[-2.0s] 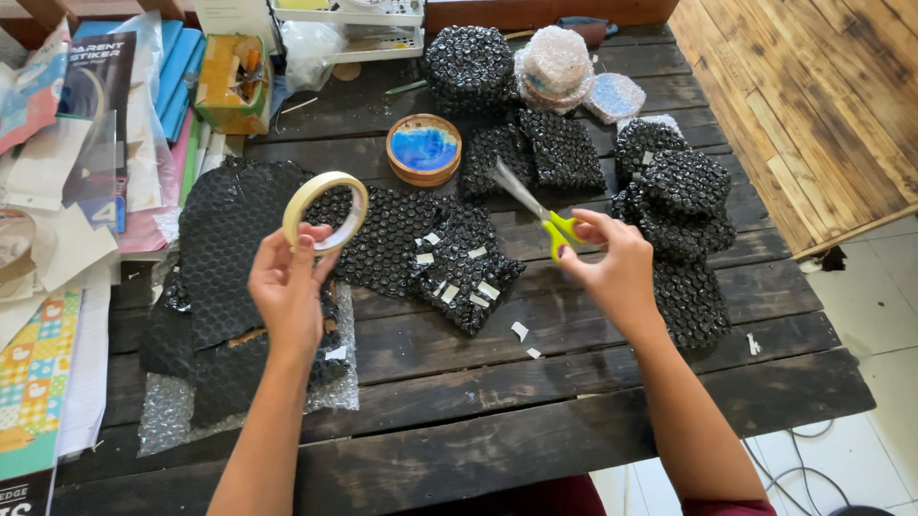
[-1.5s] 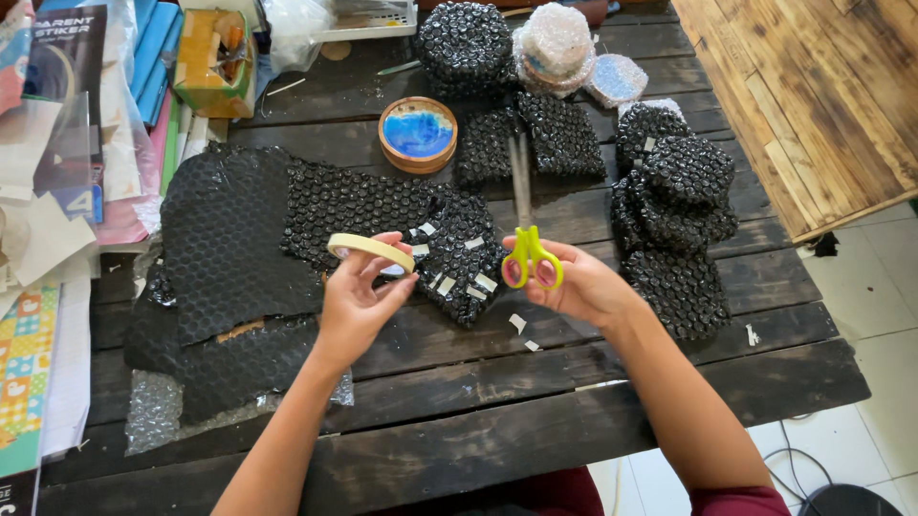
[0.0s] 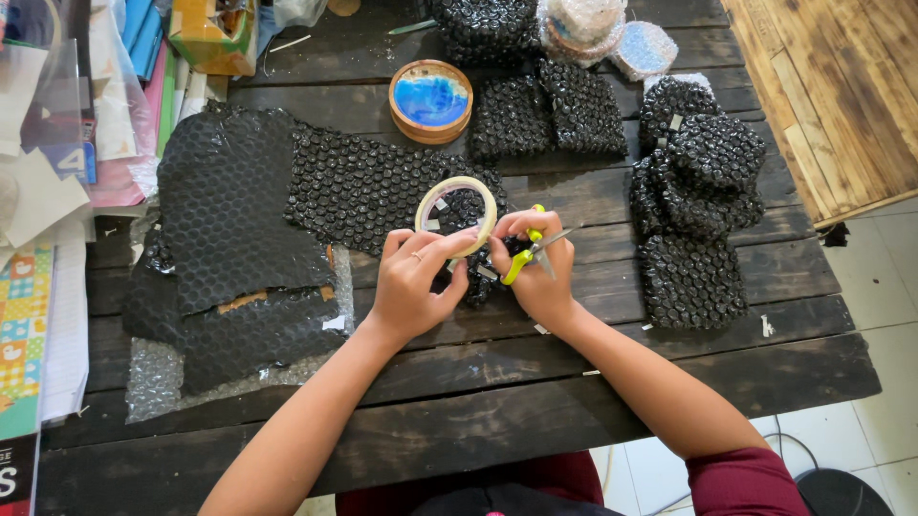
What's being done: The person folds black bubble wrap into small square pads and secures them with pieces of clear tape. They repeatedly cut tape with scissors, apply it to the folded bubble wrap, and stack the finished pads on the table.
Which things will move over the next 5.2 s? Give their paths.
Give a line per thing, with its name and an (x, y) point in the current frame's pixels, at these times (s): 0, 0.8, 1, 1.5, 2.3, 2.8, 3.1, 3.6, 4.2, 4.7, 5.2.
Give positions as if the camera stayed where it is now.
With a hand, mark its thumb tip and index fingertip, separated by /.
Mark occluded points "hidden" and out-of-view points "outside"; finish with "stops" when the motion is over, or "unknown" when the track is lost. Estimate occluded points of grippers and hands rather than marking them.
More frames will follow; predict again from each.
roll of tape: (456, 216) (445, 215) (446, 209) (460, 207) (430, 182) (467, 204) (480, 216) (480, 217) (440, 190) (349, 181) (351, 187)
green-handled scissors: (534, 249) (523, 278) (520, 290) (497, 298) (485, 277) (481, 277) (483, 275) (480, 274) (507, 259) (571, 225) (551, 225)
small piece of tape: hidden hidden hidden hidden hidden hidden hidden hidden (434, 233) (404, 210) (457, 239)
left hand: (464, 252)/(477, 237) (463, 250)/(454, 243) (454, 248)/(455, 264) (468, 258)/(474, 257) (406, 211)/(423, 216) (438, 237)/(451, 246) (446, 244)/(459, 261) (446, 246)/(457, 263) (427, 233)/(436, 248) (400, 216)/(400, 217) (454, 246)/(451, 244)
right hand: (486, 234)/(515, 237) (482, 256)/(500, 265) (480, 259)/(499, 269) (474, 258)/(487, 273) (508, 314)/(473, 322) (505, 327)/(473, 319) (510, 326)/(474, 318) (503, 327)/(473, 318) (529, 326)/(465, 267) (564, 259)/(606, 237) (547, 225)/(548, 208)

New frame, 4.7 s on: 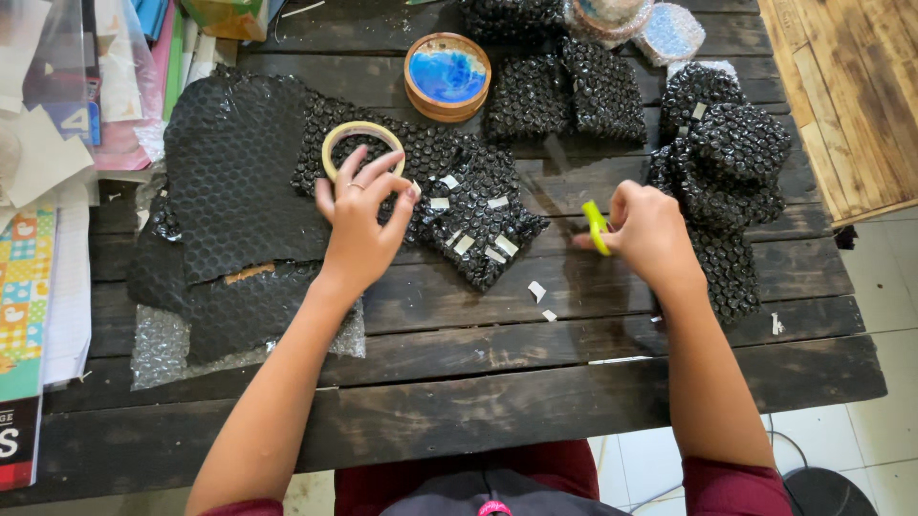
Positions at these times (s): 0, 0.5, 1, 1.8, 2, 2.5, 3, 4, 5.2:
green-handled scissors: (585, 212) (566, 211) stops
taped black bubble wrap bundle: (479, 226) (479, 226) (479, 226) (480, 251) (479, 252) (478, 255) (480, 260) (483, 265) (486, 268)
small piece of tape: (416, 188) (469, 220) (488, 247) (512, 219) (500, 229) (498, 234) (509, 219) (477, 221) (477, 223)
left hand: (412, 194)/(411, 195) (466, 228)/(463, 225) (487, 250)/(481, 244) (451, 215)/(428, 193) (456, 225)/(437, 199) (463, 236)/(453, 205) (450, 234)/(454, 222) (472, 247)/(461, 218) (475, 277)/(463, 238)
right hand: (575, 247)/(619, 226) (561, 211)/(563, 194) (487, 252)/(488, 240) (511, 222)/(517, 226) (495, 239)/(504, 241) (499, 238)/(505, 242) (512, 224)/(516, 227) (486, 220)/(483, 222) (483, 222)/(485, 224)

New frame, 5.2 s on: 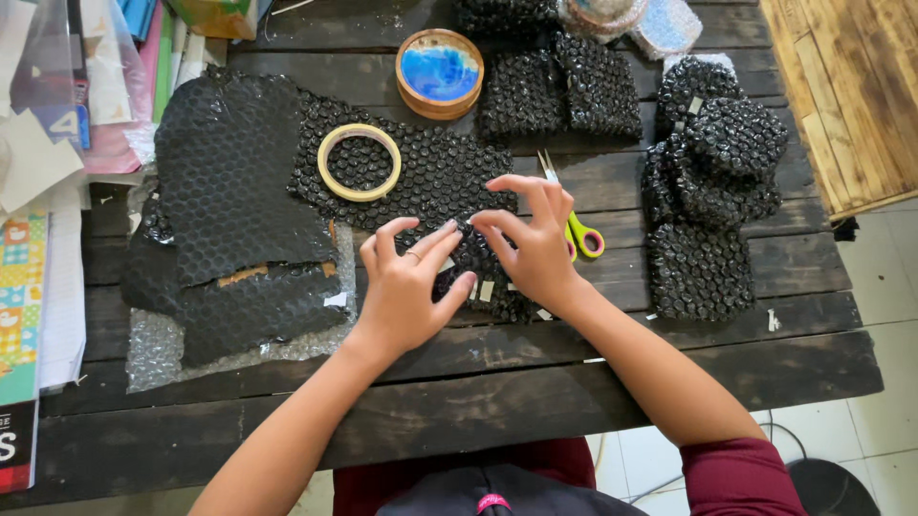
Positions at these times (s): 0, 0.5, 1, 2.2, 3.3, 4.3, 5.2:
roll of tape: (359, 162) (359, 162) (359, 162) (359, 162) (350, 148) (461, 201) (468, 210)
green-handled scissors: (568, 215) (568, 215) (568, 215) (568, 215) (563, 215) (536, 232) (527, 257)
taped black bubble wrap bundle: (480, 265) (471, 265) (462, 270) (465, 271) (484, 277) stops
left hand: (469, 275)/(457, 235) (467, 287)/(457, 250) (459, 289)/(454, 253) (452, 283)/(445, 264) (347, 191)/(355, 179) (479, 235)/(487, 217) (480, 236)/(487, 218)
right hand: (477, 220)/(479, 222) (466, 228)/(467, 232) (477, 222)/(462, 236) (496, 232)/(461, 238) (566, 250)/(587, 228) (500, 221)/(528, 208) (496, 242)/(511, 242)

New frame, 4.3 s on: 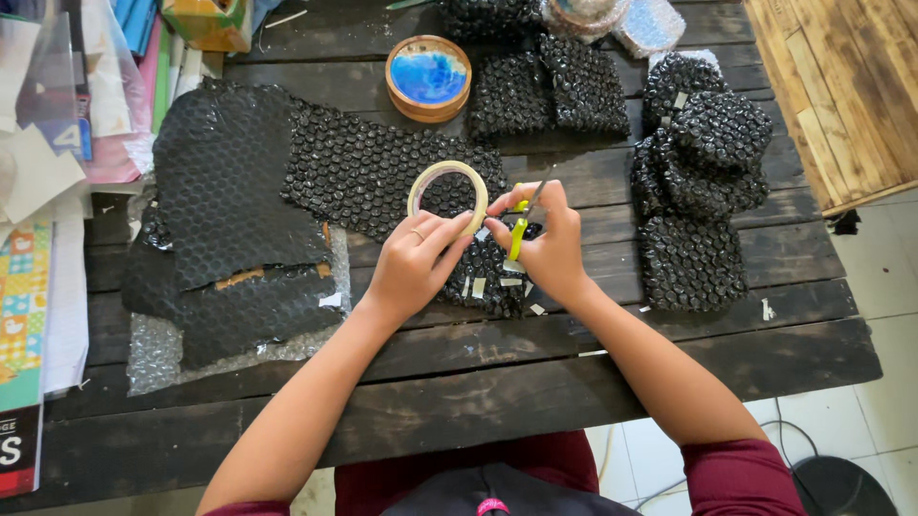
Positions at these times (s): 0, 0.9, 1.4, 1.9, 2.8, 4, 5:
roll of tape: (448, 199) (454, 207) (451, 208) (444, 192) (460, 204) (422, 170) (343, 185)
green-handled scissors: (521, 226) (512, 250) (513, 248) (481, 280) (474, 262) (538, 197) (564, 211)
small piece of tape: hidden hidden hidden hidden hidden (407, 195) (477, 246)
left hand: (468, 233)/(474, 215) (468, 234)/(473, 216) (446, 244)/(465, 242) (432, 215)/(445, 225) (432, 225)/(442, 242) (399, 204)/(414, 216) (465, 246)/(473, 247)
right hand: (487, 219)/(514, 205) (484, 239)/(497, 238) (486, 231)/(498, 234) (458, 256)/(463, 254) (494, 299)/(470, 299) (502, 250)/(506, 217) (502, 233)/(481, 220)

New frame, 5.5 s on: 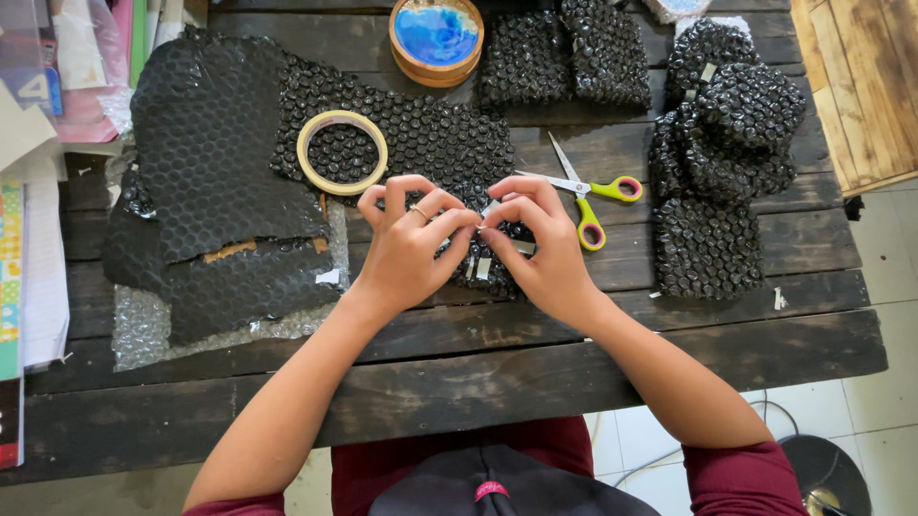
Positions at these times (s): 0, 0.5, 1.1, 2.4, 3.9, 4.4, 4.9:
taped black bubble wrap bundle: (485, 248) (483, 254) (471, 240) (455, 268) (452, 257) (447, 259) (444, 259)
small piece of tape: (479, 226) (553, 171) (535, 179) (491, 224) (478, 218) (464, 217) (466, 219)
left hand: (466, 222)/(469, 227) (471, 311)/(477, 193) (468, 217)/(449, 189) (446, 217)/(449, 202) (451, 218)/(453, 189) stops
right hand: (485, 227)/(489, 223) (558, 178)/(564, 174) (540, 186)/(541, 187) (500, 230)/(502, 236) (486, 225)/(485, 219) (476, 220)/(471, 216) (469, 227)/(467, 212)

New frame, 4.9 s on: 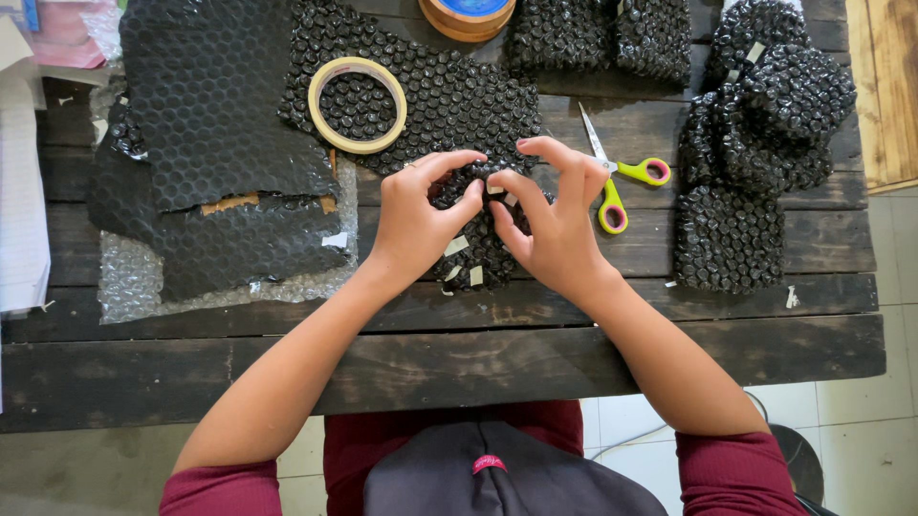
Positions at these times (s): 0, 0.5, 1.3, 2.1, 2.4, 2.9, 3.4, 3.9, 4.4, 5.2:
roll of tape: (357, 105) (357, 105) (357, 105) (357, 105) (357, 105) (360, 100) (350, 57) (465, 134) (481, 155) (475, 143)
green-handled scissors: (611, 169) (611, 169) (611, 169) (611, 169) (611, 169) (609, 163) (621, 157) (578, 175) (563, 178) (551, 219)
taped black bubble wrap bundle: (479, 228) (473, 226) (476, 227) (523, 198) (511, 180) (509, 194) stops
left hand: (476, 184)/(483, 157) (467, 184)/(473, 161) (476, 188)/(476, 160) (491, 192)/(471, 145) (445, 146)/(430, 135) (395, 148)/(391, 133) (351, 98)/(342, 62) (488, 179)/(478, 150) (498, 198)/(505, 177) (492, 191)/(491, 197)
right hand: (495, 195)/(496, 178) (536, 201)/(483, 189) (501, 199)/(484, 206) (542, 173)/(554, 150) (556, 159)/(554, 149) (617, 211)/(621, 163) (626, 194)/(636, 161) (516, 166)/(554, 160) (522, 167)/(545, 171) (508, 199)/(531, 204)

